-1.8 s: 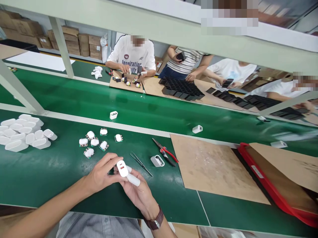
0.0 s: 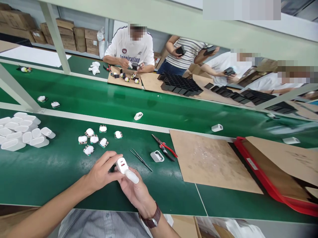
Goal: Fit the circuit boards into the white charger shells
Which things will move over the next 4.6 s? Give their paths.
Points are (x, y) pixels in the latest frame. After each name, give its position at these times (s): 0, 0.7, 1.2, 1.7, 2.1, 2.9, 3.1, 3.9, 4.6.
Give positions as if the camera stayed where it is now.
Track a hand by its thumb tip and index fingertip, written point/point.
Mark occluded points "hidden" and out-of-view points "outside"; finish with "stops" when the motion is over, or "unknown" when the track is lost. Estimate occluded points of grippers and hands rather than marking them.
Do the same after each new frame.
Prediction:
white charger shell: (122, 165) (121, 166) (120, 165) (120, 163) (119, 165) (120, 167) (122, 166) (117, 163) (124, 171)
white-topped circuit board: hidden hidden hidden (120, 163) (120, 165) (120, 167) (122, 166) (123, 169) (124, 172)
white-topped circuit board: (55, 104) (55, 104) (55, 104) (55, 104) (55, 104) (55, 104) (55, 104) (118, 112) (104, 119)
white-topped circuit board: (42, 99) (42, 99) (42, 99) (42, 99) (42, 99) (42, 99) (42, 99) (72, 116) (82, 122)
left hand: (121, 169)/(123, 155) (123, 169)/(123, 154) (122, 169)/(121, 154) (115, 168)/(124, 153) (115, 169)/(128, 154) (118, 174)/(128, 158) (121, 172)/(128, 155) (119, 117)/(118, 110) (90, 125)/(87, 116)
right hand: (125, 170)/(124, 167) (127, 168)/(124, 169) (126, 168)/(119, 166) (128, 168)/(123, 160) (130, 167)/(123, 168) (133, 169)/(128, 162) (126, 175)/(125, 159) (125, 173)/(119, 169) (137, 171)/(133, 158)

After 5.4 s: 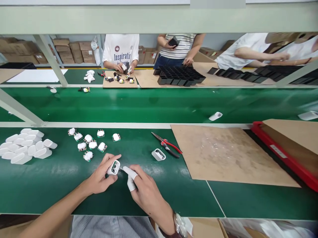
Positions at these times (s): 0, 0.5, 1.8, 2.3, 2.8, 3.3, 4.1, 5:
white charger shell: (114, 167) (112, 171) (114, 167) (90, 151) (95, 181) (94, 183) (95, 184) (99, 185)
white-topped circuit board: (115, 167) (112, 171) hidden (110, 172) (113, 176) (112, 178) (112, 184) (117, 184)
left hand: (116, 174)/(121, 157) (120, 180)/(118, 170) (115, 171)/(119, 164) (97, 150)/(97, 145) (106, 182)/(108, 173) (105, 186)/(106, 174) (104, 190)/(106, 180) (112, 180)/(117, 173)
right hand: (136, 180)/(124, 174) (134, 180)/(126, 182) (120, 182)/(120, 160) (119, 184)/(115, 166) (117, 178)/(114, 164) (115, 185)/(111, 168) (117, 188)/(111, 170) (120, 192)/(117, 171)

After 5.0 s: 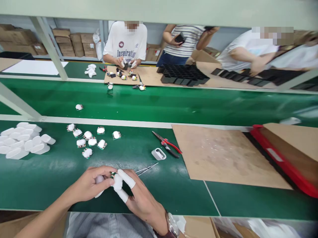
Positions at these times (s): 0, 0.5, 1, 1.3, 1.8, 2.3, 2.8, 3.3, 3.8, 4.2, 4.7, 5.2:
white charger shell: (99, 183) (105, 175) (106, 170) (107, 170) (107, 171) (113, 175) (124, 170) (121, 169) (118, 172) (117, 172) (113, 169) (119, 173)
white-topped circuit board: (117, 182) (119, 166) (116, 175) (112, 173) (113, 174) (114, 175) (124, 170) (121, 169) hidden hidden hidden hidden
white-topped circuit board: (79, 106) (79, 106) (79, 106) (79, 106) (79, 106) (79, 106) (119, 110) (117, 151) stops
left hand: (112, 178)/(117, 171) (116, 164)/(118, 160) (104, 149)/(113, 150) (104, 152)/(113, 150) (104, 152)/(112, 149) (108, 141)/(119, 143) (120, 111)/(122, 110) (116, 155)/(124, 150) (122, 183)/(122, 163) (120, 174)/(119, 160) (115, 169)/(114, 159) (120, 177)/(117, 166)
right hand: (120, 190)/(118, 170) (133, 175)/(134, 159) (123, 182)/(120, 168) (119, 180)/(113, 168) (116, 178)/(108, 168) (117, 180)/(111, 173) (129, 178)/(121, 171) (130, 178)/(120, 173) (124, 170)/(123, 167) (120, 169)/(116, 167) (117, 171)/(113, 163) (121, 171)/(122, 166)

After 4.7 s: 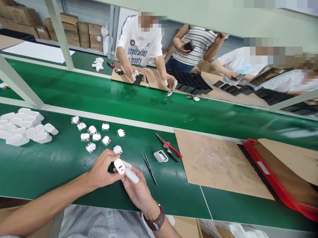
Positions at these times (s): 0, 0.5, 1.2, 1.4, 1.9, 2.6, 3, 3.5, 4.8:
white charger shell: (120, 167) (125, 170) (120, 157) (120, 156) (120, 159) (120, 159) (121, 159) (120, 159) (122, 175)
metal tweezers: (150, 168) (150, 168) (145, 163) (143, 171) (145, 169) (147, 170) (145, 165) (145, 161) (148, 159)
left hand: (120, 166)/(122, 157) (125, 174)/(123, 164) (123, 165)/(125, 153) (122, 162)/(122, 148) (122, 168)/(123, 149) (123, 169)/(123, 150) (124, 171)/(125, 151) (122, 168)/(123, 150) (124, 180)/(127, 171)
right hand: (126, 169)/(119, 161) (129, 169)/(128, 164) (153, 176)/(144, 174) (148, 173)/(140, 163) (143, 172)/(140, 165) (134, 168)/(131, 164) (132, 165)/(127, 162) (136, 162)/(132, 158) (129, 179)/(128, 167)

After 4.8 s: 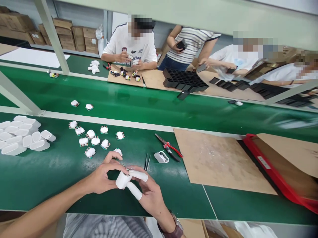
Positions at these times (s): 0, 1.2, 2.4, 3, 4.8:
white charger shell: (123, 180) (141, 160) (157, 180) (152, 158) (196, 116)
white-topped circuit board: (89, 106) (111, 110) hidden hidden (129, 150)
left hand: (125, 186)/(128, 175) (113, 113)/(110, 109) (140, 176)/(150, 165) (132, 154)/(141, 144) unknown
right hand: (129, 184)/(128, 172) (140, 172)/(133, 165) (143, 170)/(135, 164) (140, 168)/(142, 154) (136, 179)/(128, 173)

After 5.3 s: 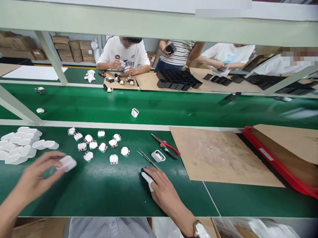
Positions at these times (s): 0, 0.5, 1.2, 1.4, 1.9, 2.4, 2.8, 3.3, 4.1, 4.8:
white-topped circuit board: (125, 151) (122, 150) (126, 139) (136, 160) (140, 173) (141, 172) (142, 178) (134, 178) (118, 175) (116, 174)
white charger shell: (68, 163) (106, 165) (112, 167) (112, 167) (112, 167) (112, 167) (113, 167) (115, 174) stops
white-topped circuit board: (40, 110) (40, 110) (40, 110) (67, 113) (94, 116) (129, 145) stops
left hand: (65, 168)/(65, 167) (108, 168)/(106, 172) (91, 134)/(91, 128) (74, 114)/(71, 107) (97, 116)/(96, 111) (130, 147)/(133, 143) (113, 177)/(124, 163) (117, 183)/(120, 168) (117, 180)/(120, 166) (119, 180)/(122, 171)
right hand: (154, 184)/(140, 177) (123, 154)/(117, 148) (128, 141)/(123, 140) (139, 163)/(132, 155) (141, 177)/(141, 163) (142, 177)/(136, 165) (149, 187)/(139, 176) (141, 184)/(136, 172) (128, 182)/(122, 183) (117, 180)/(113, 174)

